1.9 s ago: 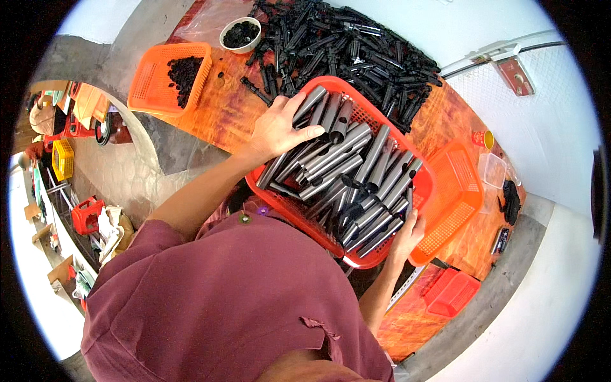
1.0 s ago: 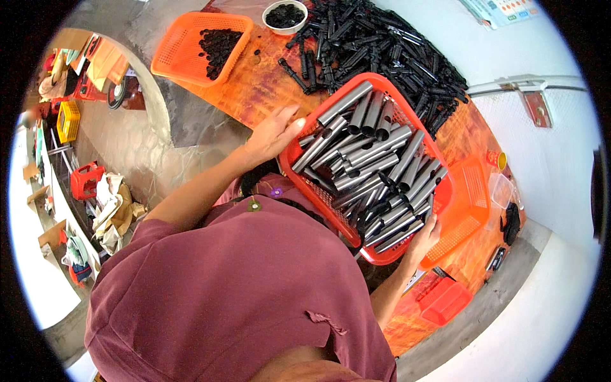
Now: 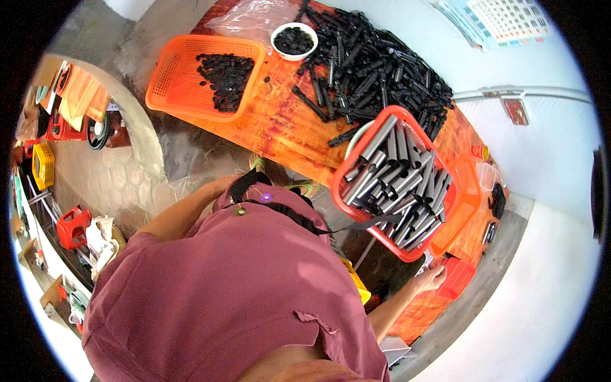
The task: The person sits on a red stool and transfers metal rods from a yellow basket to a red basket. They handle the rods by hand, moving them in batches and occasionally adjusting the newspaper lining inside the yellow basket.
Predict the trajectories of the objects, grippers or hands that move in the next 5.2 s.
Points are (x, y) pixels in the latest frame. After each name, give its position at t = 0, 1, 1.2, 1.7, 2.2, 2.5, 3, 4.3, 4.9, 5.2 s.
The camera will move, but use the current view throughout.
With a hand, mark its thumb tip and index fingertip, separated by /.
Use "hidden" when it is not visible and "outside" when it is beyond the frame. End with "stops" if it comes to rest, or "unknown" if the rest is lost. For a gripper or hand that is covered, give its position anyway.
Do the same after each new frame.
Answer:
left hand: (245, 189)/(250, 181) (216, 286)/(220, 286) (210, 293)/(216, 292) (148, 303)/(153, 300) (159, 317)/(164, 316) (149, 321)/(154, 320) (105, 312)/(109, 312) (61, 279)/(61, 276) (41, 256)/(41, 253) (35, 245)/(36, 242)
right hand: (444, 267)/(444, 265) (273, 266)/(273, 251) (141, 288)/(132, 280) (97, 277)/(96, 272) (85, 290)/(84, 287) (89, 289)/(89, 286) (77, 267)/(78, 265) (49, 273)/(49, 273) (60, 296)/(59, 296) (60, 295)/(60, 294)

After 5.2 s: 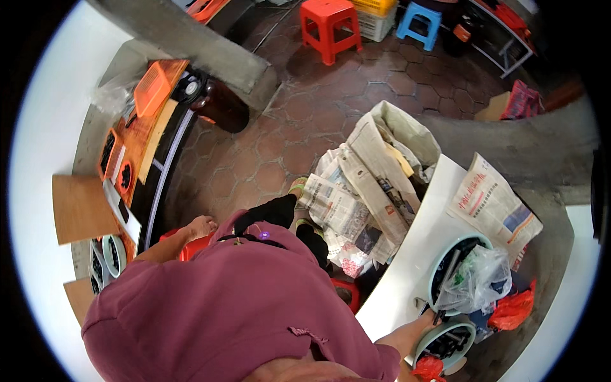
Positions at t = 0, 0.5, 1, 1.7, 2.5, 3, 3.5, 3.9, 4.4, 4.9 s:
blue smartphone: (438, 315) (430, 310) (390, 271) (323, 36) outside outside outside outside outside (178, 2)
left hand: (215, 227)/(214, 227) (217, 224)/(214, 221) (215, 145)/(216, 145) (195, 42)/(196, 47) outside/(235, 2) outside outside outside outside outside
right hand: (438, 306)/(437, 316) (433, 299)/(434, 312) (390, 270)/(390, 292) (248, 51)/(261, 59) outside outside outside outside outside outside

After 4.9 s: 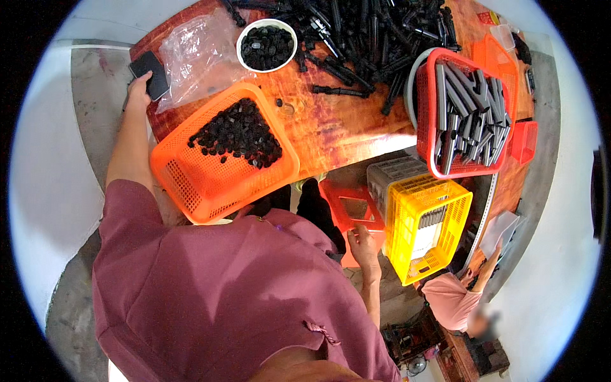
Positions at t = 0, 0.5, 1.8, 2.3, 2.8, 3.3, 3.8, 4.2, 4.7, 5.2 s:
blue smartphone: (150, 76) (154, 66) (148, 65) (155, 62) stops
clear plastic bag: (199, 57) (199, 57) (169, 61) (166, 54) stops
white bowl of black caps: (266, 46) (266, 46) (266, 46) (266, 46) (266, 46) (266, 46) (266, 46) (274, 47) (283, 67) (293, 89)
left hand: (151, 71)/(151, 72) (167, 61)/(151, 69) (150, 95)/(150, 79) (183, 36)/(184, 24) (222, 17)/(216, 15) (244, 21)/(234, 16) outside (261, 44)/(250, 38) (256, 87)/(261, 78) (292, 98)/(292, 89)
right hand: (349, 233)/(356, 225) (346, 237)/(351, 233) (343, 246)/(348, 241) (340, 257)/(344, 253) (346, 262)/(348, 260) (357, 261)/(358, 258) (356, 257)/(358, 254) (347, 264)/(347, 263) (349, 255)/(351, 252) (373, 256)/(376, 253)

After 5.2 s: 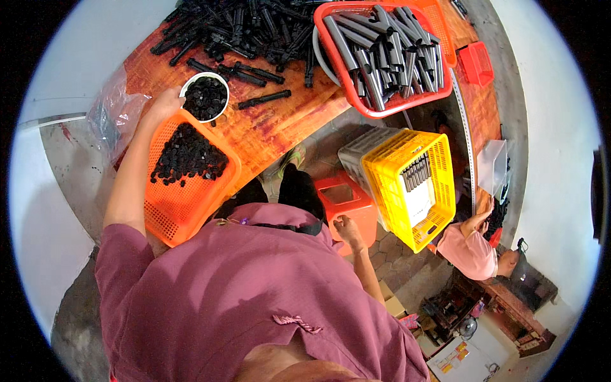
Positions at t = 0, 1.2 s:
white bowl of black caps: (204, 97) (291, 78)
black plastic rod: (264, 98) (278, 95)
left hand: (184, 100)/(185, 94) (344, 87)/(332, 81)
right hand: (335, 220)/(339, 217) (422, 151)/(420, 152)

